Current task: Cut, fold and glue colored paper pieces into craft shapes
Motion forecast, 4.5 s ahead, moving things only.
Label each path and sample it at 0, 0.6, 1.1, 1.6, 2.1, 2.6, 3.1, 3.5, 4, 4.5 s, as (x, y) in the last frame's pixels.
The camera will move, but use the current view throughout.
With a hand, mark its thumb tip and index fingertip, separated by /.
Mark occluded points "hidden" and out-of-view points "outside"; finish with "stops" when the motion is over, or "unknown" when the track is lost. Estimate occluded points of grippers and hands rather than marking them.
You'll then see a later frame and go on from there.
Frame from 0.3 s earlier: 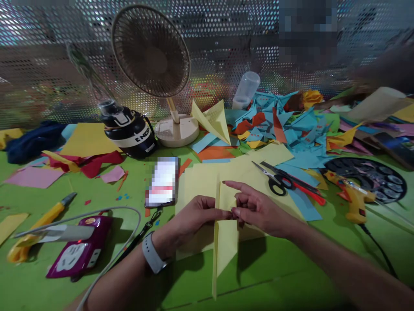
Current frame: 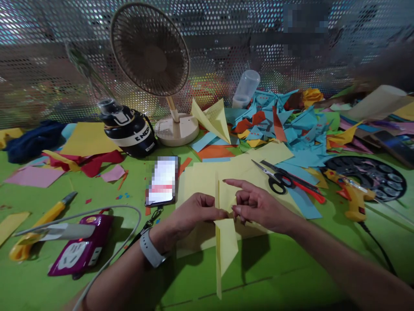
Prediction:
folded pale yellow paper craft piece: (224, 221) (226, 209) (224, 202) (224, 201) (222, 201) (223, 204) stops
left hand: (230, 217)/(231, 217) (224, 209)/(220, 211) (225, 201)/(221, 206) (229, 198)/(218, 208) (225, 196)/(216, 206) (226, 198)/(218, 207) (230, 201)/(222, 208) (229, 201)/(230, 202) stops
right hand: (233, 211)/(223, 182) (234, 198)/(229, 178) (228, 205)/(235, 206) (229, 202)/(226, 203) (234, 207)/(224, 202) (234, 211)/(226, 208) (234, 211)/(227, 211) (238, 199)/(235, 199) (228, 204)/(233, 213) (229, 206)/(234, 215)

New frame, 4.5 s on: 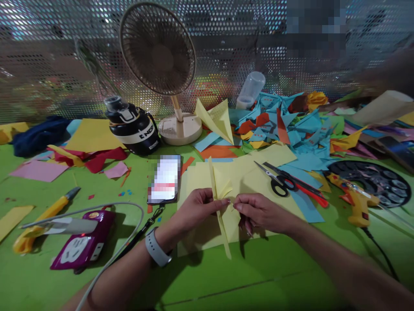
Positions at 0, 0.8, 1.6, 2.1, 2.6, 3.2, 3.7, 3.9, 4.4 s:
folded pale yellow paper craft piece: (225, 206) (226, 210) (227, 199) (232, 203) (231, 205) (229, 208) (232, 237) (233, 232) (229, 200)
left hand: (233, 202)/(230, 204) (231, 208)/(230, 212) (231, 202)/(228, 208) (234, 210)/(228, 214) (231, 210)/(229, 215) (229, 213)/(221, 221) (227, 232)/(220, 242) (218, 219)/(216, 224) (215, 178)/(227, 189)
right hand: (231, 207)/(236, 215) (231, 210)/(240, 219) (234, 193)/(237, 198) (236, 196)/(243, 201) (235, 201)/(241, 209) (243, 184)/(237, 182) (241, 237)/(242, 240) (242, 231)/(247, 235) (229, 202)/(229, 207)

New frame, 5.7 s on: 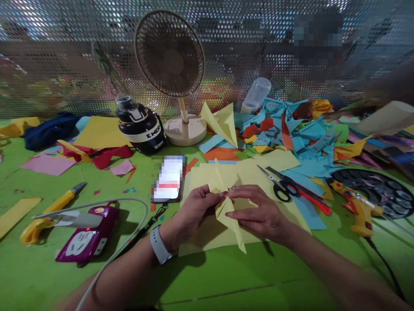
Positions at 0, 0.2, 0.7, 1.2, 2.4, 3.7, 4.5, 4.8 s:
folded pale yellow paper craft piece: (226, 204) (226, 200) (227, 199) (223, 194) (224, 185) (223, 186) (215, 184) (215, 184)
left hand: (231, 194)/(222, 199) (230, 193)/(225, 198) (230, 194)/(229, 198) (227, 192)/(225, 197) (233, 198)/(232, 196) (234, 199)/(232, 200) (229, 192)/(227, 190) (232, 196)/(230, 192)
right hand: (238, 219)/(227, 219) (240, 217)/(228, 215) (238, 217)/(227, 214) (233, 218)/(230, 217) (235, 198)/(237, 207) (234, 200)/(236, 209) (236, 196)/(230, 203) (228, 203)/(229, 211)

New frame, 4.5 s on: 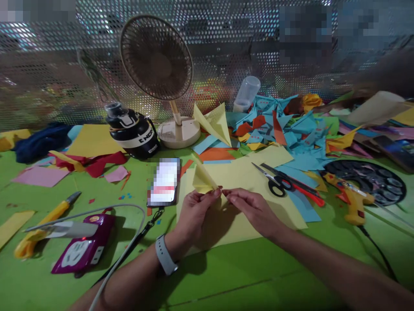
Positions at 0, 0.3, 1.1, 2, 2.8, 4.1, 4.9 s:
folded pale yellow paper craft piece: (210, 184) (209, 184) (209, 185) (212, 185) (220, 188) (222, 198) (225, 191)
left hand: (223, 191)/(222, 189) (225, 194)/(224, 191) (224, 193)/(225, 192) (225, 194)/(222, 199) (211, 202)/(211, 204) (223, 195)/(217, 205) (222, 193)/(226, 198)
right hand: (230, 195)/(225, 202) (222, 202)/(224, 210) (220, 208)/(225, 219) (229, 200)/(237, 213) (242, 188)/(246, 193) (231, 223)/(217, 215) (231, 203)/(232, 211)

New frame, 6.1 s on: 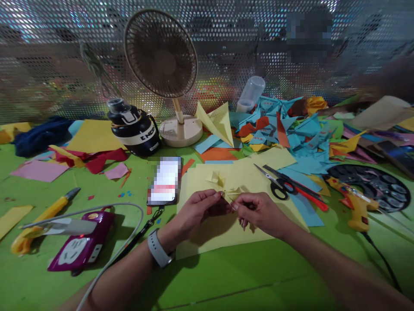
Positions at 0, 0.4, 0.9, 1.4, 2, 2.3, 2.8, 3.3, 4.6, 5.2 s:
left hand: (225, 194)/(227, 201) (225, 195)/(228, 202) (230, 203)/(230, 204) (232, 204)/(231, 206) (231, 204)/(231, 206) (231, 204)/(232, 206) (231, 205)/(234, 207) (231, 201)/(232, 208) (226, 196)/(223, 204) (235, 205)/(235, 214)
right hand: (232, 208)/(234, 215) (232, 209)/(235, 216) (231, 208)/(238, 218) (231, 209)/(238, 218) (231, 209)/(239, 219) (231, 209)/(239, 218) (231, 209)/(239, 218) (230, 206)/(234, 219) (235, 195)/(230, 221) (233, 199)/(242, 212)

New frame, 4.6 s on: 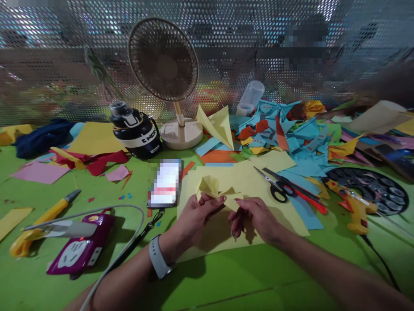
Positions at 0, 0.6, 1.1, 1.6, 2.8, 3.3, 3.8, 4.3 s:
folded pale yellow paper craft piece: (219, 193) (220, 192) (224, 194) (228, 194) (227, 197) (230, 211) (240, 215) (243, 191)
left hand: (226, 199)/(223, 207) (235, 208)/(235, 216) (239, 214)/(236, 230) (235, 214)/(224, 226) (217, 200)/(216, 189) (214, 196)/(224, 190) (221, 197)/(221, 184) (220, 204)/(217, 208)
right hand: (235, 198)/(230, 223) (233, 201)/(242, 215) (239, 196)/(242, 215) (244, 195)/(245, 209) (249, 189)/(236, 192) (231, 201)/(229, 187) (234, 196)/(228, 181) (252, 179)/(246, 168)

